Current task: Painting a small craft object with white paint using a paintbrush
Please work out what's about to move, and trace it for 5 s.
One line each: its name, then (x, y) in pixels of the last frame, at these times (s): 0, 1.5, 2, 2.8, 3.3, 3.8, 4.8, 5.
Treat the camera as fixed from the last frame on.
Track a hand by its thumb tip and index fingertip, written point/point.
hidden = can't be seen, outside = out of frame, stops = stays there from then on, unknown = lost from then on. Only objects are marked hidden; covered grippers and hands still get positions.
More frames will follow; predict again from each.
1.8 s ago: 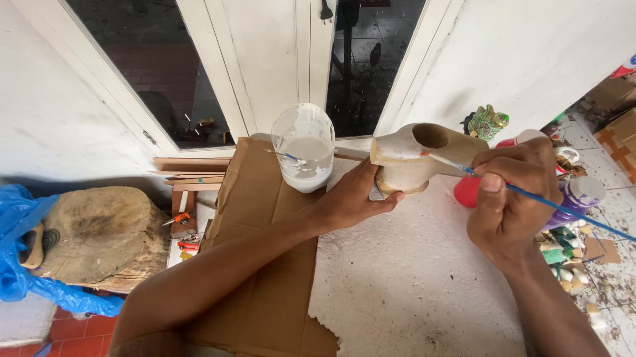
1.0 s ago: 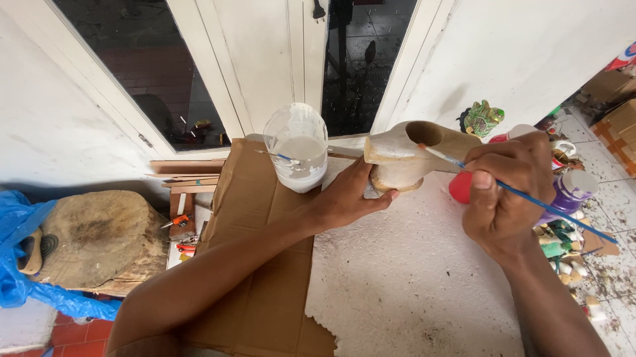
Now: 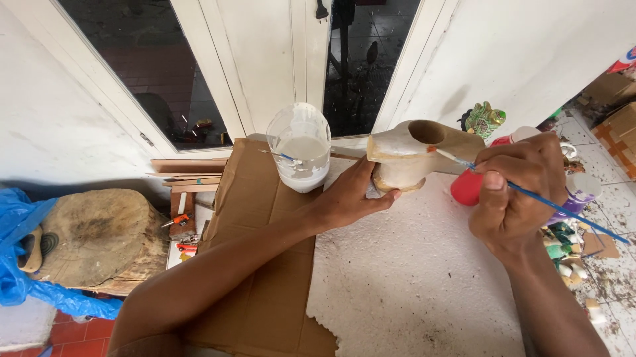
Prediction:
long blue paintbrush: (525, 192) (316, 102) (285, 109) (287, 99) (409, 78) (473, 190) (468, 199) (453, 197)
beige hollow craft object: (419, 155) (403, 170) (430, 141) (442, 142) (404, 156) (419, 152) stops
right hand: (500, 170)/(487, 167) (323, 110)/(326, 118) (295, 120)/(312, 120) (292, 99)/(306, 105) (384, 83)/(371, 77) (437, 169)/(441, 172) (443, 181)/(445, 181) (430, 180)/(433, 182)

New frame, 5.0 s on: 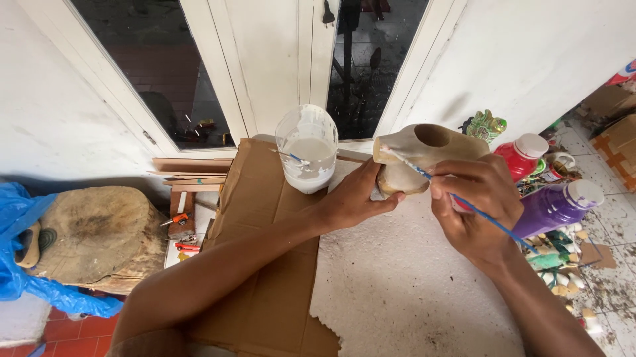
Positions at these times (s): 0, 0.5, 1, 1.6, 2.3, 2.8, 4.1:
long blue paintbrush: (459, 199) (472, 199) (481, 197) (502, 199) (498, 199) (517, 195) (499, 210)
right hand: (436, 182)/(440, 185) (445, 178)/(449, 180) (456, 178)/(451, 182) (473, 179)/(465, 193) (472, 180)/(473, 179) (492, 176)/(493, 171) (474, 195)/(474, 183)

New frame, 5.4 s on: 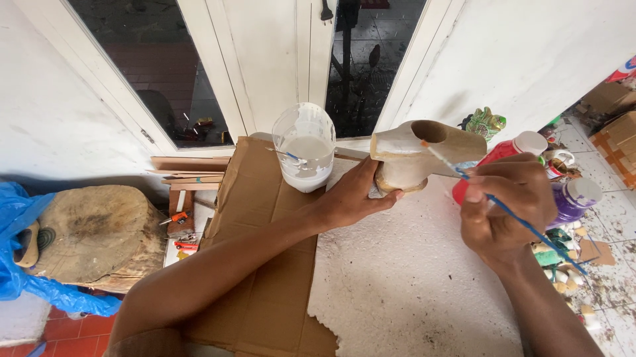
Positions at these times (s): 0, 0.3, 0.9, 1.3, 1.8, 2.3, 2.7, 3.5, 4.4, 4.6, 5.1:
long blue paintbrush: (502, 206) (513, 204) (485, 210) (498, 198) (491, 206) (492, 185) (322, 107) (310, 125) (361, 78) (363, 96) (324, 118)
beige hollow craft object: (422, 154) (423, 153) (424, 154) (424, 154) (424, 153) (423, 153) (402, 177) (446, 143) (412, 158) (410, 163) (400, 176)
right hand: (476, 186)/(474, 182) (485, 181)/(491, 181) (463, 182)/(460, 187) (476, 186)/(471, 180) (466, 185)/(462, 189) (450, 169)/(457, 165) (328, 119)/(323, 123) (313, 131)/(324, 132) (349, 88)/(347, 95) (353, 105)/(345, 102) (331, 120)/(332, 136)

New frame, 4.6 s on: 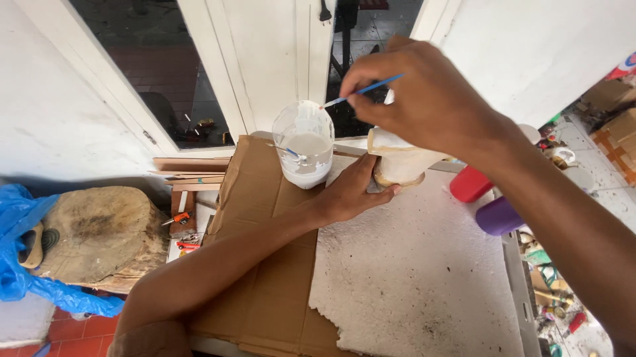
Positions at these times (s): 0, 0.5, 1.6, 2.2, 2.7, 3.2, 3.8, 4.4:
long blue paintbrush: (360, 92) (323, 116) (319, 109) (325, 92) (395, 56) (493, 149) (458, 190) (479, 199)
beige hollow craft object: (407, 159) (399, 171) (446, 138) (400, 166) (409, 153) (418, 148) stops
right hand: (351, 101)/(342, 98) (330, 118)/(331, 132) (319, 125)/(340, 122) (316, 102)/(329, 105) (370, 57)/(368, 67) (492, 143)/(476, 143) (446, 183)/(443, 178) (463, 181)/(457, 180)

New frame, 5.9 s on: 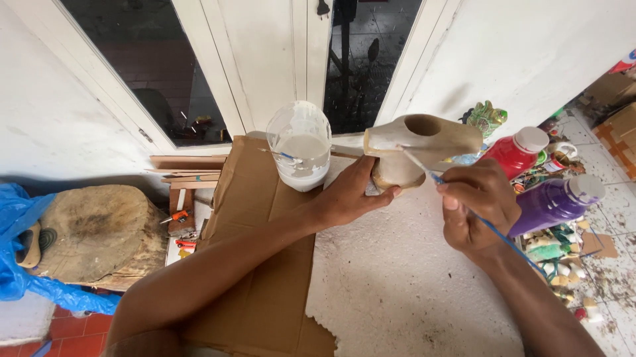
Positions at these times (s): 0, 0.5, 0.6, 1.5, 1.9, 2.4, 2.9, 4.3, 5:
long blue paintbrush: (469, 209) (459, 203) (451, 201) (442, 205) (503, 208) (488, 214) (447, 205) (486, 197) (462, 203)
left hand: (397, 192)/(388, 164) (399, 192)/(393, 151) (391, 195)/(387, 158) (390, 194)/(384, 164) (398, 191)/(386, 170) (399, 192)/(389, 165) (397, 195)/(390, 158) stops
right hand: (451, 192)/(445, 191) (442, 193)/(437, 187) (436, 185)/(426, 183) (426, 191)/(413, 191) (482, 188)/(478, 181) (463, 193)/(459, 188) (430, 188)/(420, 188) (465, 181)/(462, 176) (446, 189)/(437, 191)

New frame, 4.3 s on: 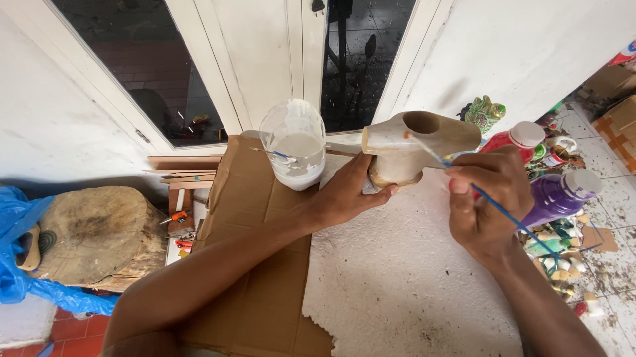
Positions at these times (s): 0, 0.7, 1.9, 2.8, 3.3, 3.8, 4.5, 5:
long blue paintbrush: (481, 193) (458, 200) (443, 212) (441, 202) (439, 202) (438, 202) (453, 208) (454, 205)
right hand: (460, 178)/(457, 173) (441, 186)/(433, 188) (422, 196)/(413, 195) (423, 188)/(419, 189) (425, 183)/(417, 196) (419, 184)/(416, 194) (431, 190)/(435, 194) (431, 183)/(438, 188)

